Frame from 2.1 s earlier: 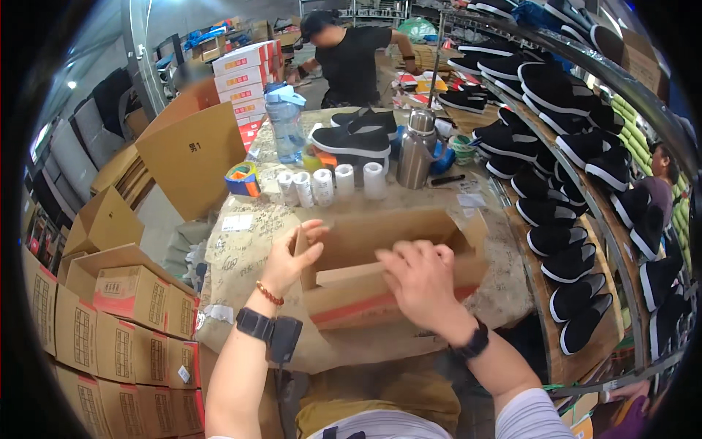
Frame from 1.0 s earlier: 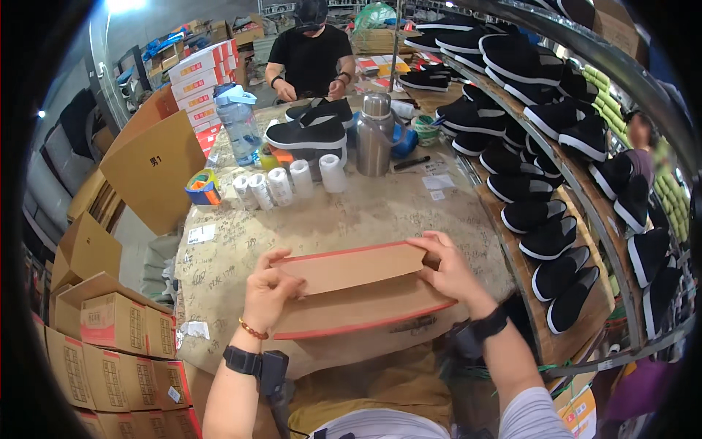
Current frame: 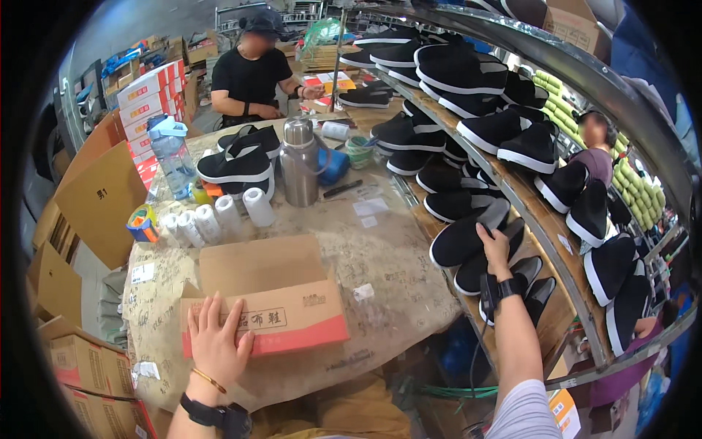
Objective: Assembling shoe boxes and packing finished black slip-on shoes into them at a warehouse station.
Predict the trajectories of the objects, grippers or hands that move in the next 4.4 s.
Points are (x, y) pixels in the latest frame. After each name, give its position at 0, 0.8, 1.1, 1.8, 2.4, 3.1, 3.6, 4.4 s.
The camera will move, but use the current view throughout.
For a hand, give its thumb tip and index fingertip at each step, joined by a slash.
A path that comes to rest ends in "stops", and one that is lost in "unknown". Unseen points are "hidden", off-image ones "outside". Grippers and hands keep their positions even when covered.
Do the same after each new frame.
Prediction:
brown shoe box with red trim: (265, 307) (216, 320) (216, 320) (246, 301) (245, 294) (238, 318) (245, 326) hidden
black slip-on shoe: (486, 261) (304, 322) (251, 327) (256, 331) (256, 331) hidden hidden hidden
black slip-on shoe: (465, 235) (395, 317) (401, 308) (244, 299) (244, 299) hidden hidden hidden
left hand: (244, 334)/(236, 304) (303, 351)/(285, 309) (246, 338)/(258, 327) (216, 304)/(167, 282) (224, 310)/(196, 267) (194, 332)/(191, 307) (258, 359)/(240, 307) unknown
right hand: (474, 230)/(480, 234) (377, 318)/(369, 308) (377, 318)/(372, 298) (322, 273)/(330, 240) (319, 279)/(330, 235) (316, 296)/(294, 250) (315, 311)/(302, 266) outside/(161, 422)

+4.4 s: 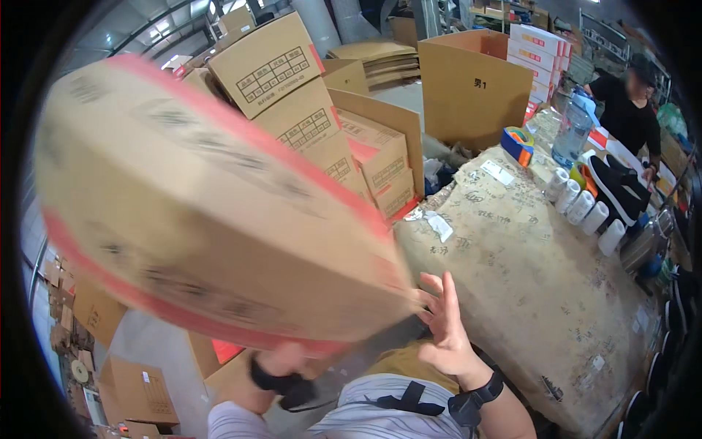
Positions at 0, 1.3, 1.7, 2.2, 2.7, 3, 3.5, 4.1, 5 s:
pair of black slip-on shoes: hidden hidden hidden hidden hidden hidden (655, 343) (617, 352) hidden
left hand: (292, 355)/(301, 302) (447, 230)/(451, 183) (535, 314)/(553, 294) (528, 321)/(545, 299) (531, 327)/(545, 303) (533, 334)/(547, 311) (536, 331)/(552, 310) (530, 330)/(546, 309) (527, 329)/(543, 310)
right hand: (417, 352)/(442, 272) (502, 345)/(504, 334) (572, 421)/(576, 415) (506, 414)/(509, 407) (644, 363)/(655, 351) unknown

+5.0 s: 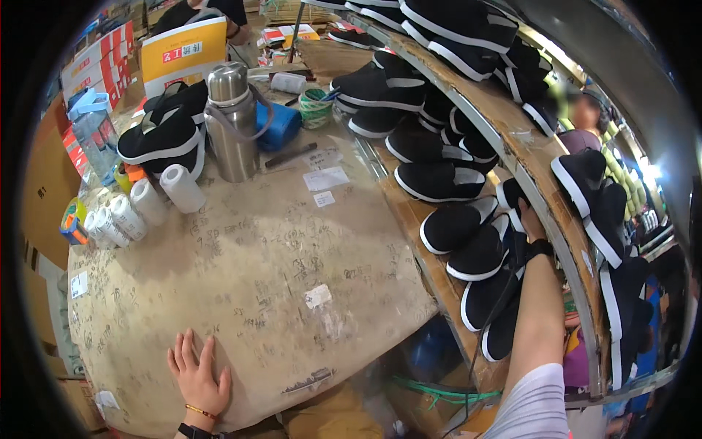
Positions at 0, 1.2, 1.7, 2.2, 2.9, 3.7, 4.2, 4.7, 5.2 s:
pair of black slip-on shoes: (511, 201) hidden (558, 331) (558, 331) hidden hidden hidden hidden hidden
stack of flat shoe box blanks: (539, 420) (539, 420) (536, 419) outside (200, 401) (155, 357) outside stops
orange and white shoe box: hidden hidden hidden hidden hidden (180, 330) (155, 356) (160, 335) (179, 333)
left hand: (223, 373)/(209, 343) (306, 397)/(302, 364) (313, 430)/(321, 406) outside (159, 412)/(153, 395) (151, 419)/(119, 388) (136, 406)/(118, 389) (77, 326)/(86, 313) (135, 340)/(87, 293)
right hand: (519, 201)/(533, 193) (504, 417)/(516, 409) (524, 404)/(525, 399) outside (392, 351)/(415, 315) (301, 384)/(300, 342) (265, 422)/(248, 382) (161, 384)/(126, 363) (255, 263)/(258, 236)

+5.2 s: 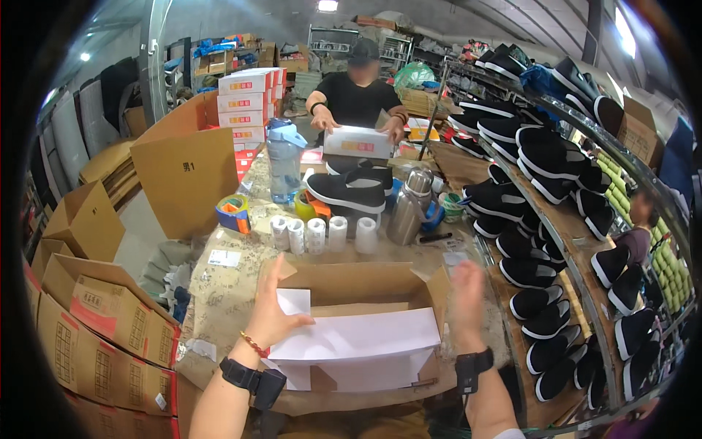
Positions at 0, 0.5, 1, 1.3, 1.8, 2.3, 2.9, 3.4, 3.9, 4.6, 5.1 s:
orange and white shoe box: (353, 318) (348, 329) (306, 322) (302, 304) (310, 301) (313, 304) (317, 298) (317, 298) (330, 312) (337, 315) (477, 235)
black slip-on shoe: (346, 192) (346, 192) (346, 192) (339, 196) (351, 170) (497, 241) (450, 321) (322, 302) hidden hidden hidden
black slip-on shoe: (360, 171) (360, 171) (360, 171) (345, 167) (361, 132) (427, 223) (337, 302) (328, 334) hidden hidden hidden
left hand: (309, 313)/(283, 266) (300, 321)/(295, 290) (310, 346)/(299, 313) (314, 352)/(302, 311) (312, 350)/(303, 310) (307, 349)/(316, 337) (307, 334)/(306, 310) (244, 304)/(243, 291) (255, 325)/(261, 304) (301, 367)/(307, 319) (323, 333)/(302, 301)
right hand: (430, 287)/(436, 273) (391, 308)/(403, 290) (381, 229)/(387, 221) (356, 183)/(361, 168) (377, 175)/(373, 171) (484, 262)/(472, 249) (430, 318)/(407, 317) (401, 273)/(395, 272) (386, 288)/(386, 260) (370, 326)/(378, 283) (503, 300)/(483, 285)

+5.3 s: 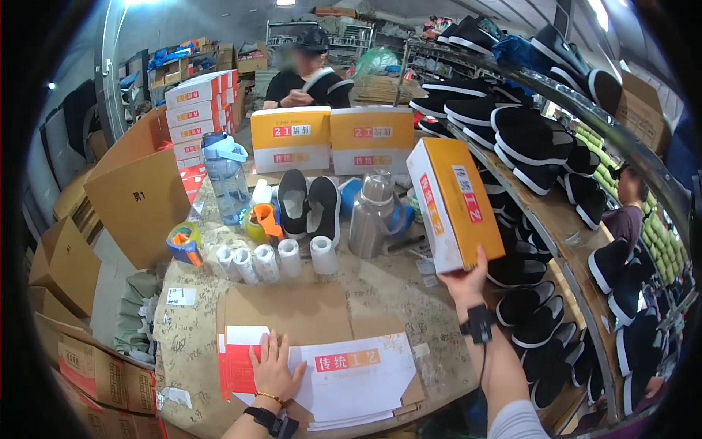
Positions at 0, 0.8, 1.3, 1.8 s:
orange and white shoe box: (453, 205) (412, 183) stops
orange and white shoe box: (320, 351) (316, 355) (318, 358) (306, 372)
left hand: (304, 367)/(282, 338) (238, 389)/(218, 371) (242, 421)/(217, 390) (197, 373)/(202, 345)
right hand: (482, 245)/(462, 240) (394, 404)/(406, 371) (397, 408)/(416, 374) (416, 366)/(424, 329)

